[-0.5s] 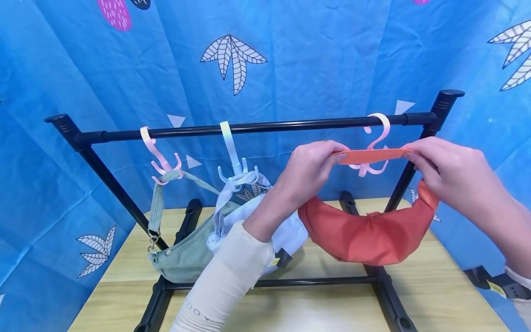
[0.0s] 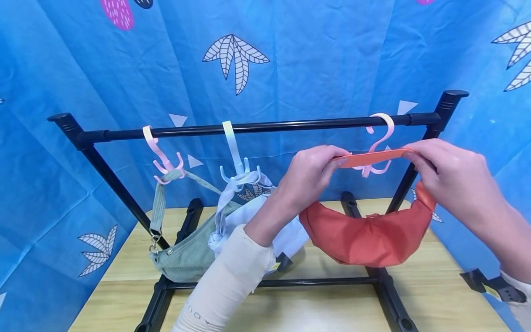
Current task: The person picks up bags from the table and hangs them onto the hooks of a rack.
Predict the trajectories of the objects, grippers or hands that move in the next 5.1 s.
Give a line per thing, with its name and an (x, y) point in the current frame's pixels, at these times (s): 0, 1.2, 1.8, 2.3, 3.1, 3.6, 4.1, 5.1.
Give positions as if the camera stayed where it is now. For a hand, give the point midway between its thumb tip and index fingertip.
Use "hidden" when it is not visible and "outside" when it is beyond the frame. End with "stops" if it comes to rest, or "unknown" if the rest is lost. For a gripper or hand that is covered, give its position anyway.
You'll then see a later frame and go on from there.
red-orange crescent shoulder bag: (368, 238) (365, 243) (363, 245) (363, 251) (364, 255) (359, 255) (355, 254) (350, 248)
left hand: (345, 159) (343, 167) (342, 165) (339, 163) (337, 170) (337, 174) (337, 177) (334, 184)
right hand: (405, 157) (399, 157) (394, 167) (388, 174) (382, 181) (379, 183) stops

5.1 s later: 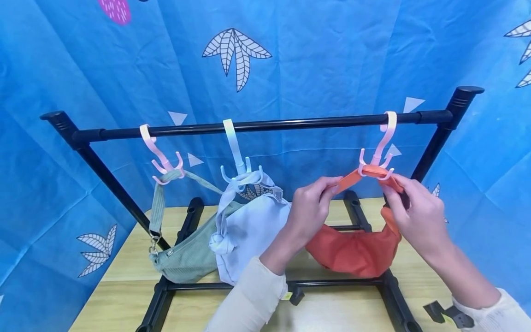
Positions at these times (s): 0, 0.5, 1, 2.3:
red-orange crescent shoulder bag: (355, 251) (359, 253) (360, 255) (373, 252)
left hand: (339, 185) (335, 189) (329, 191) (318, 210)
right hand: (383, 184) (394, 186) (399, 188) (416, 195)

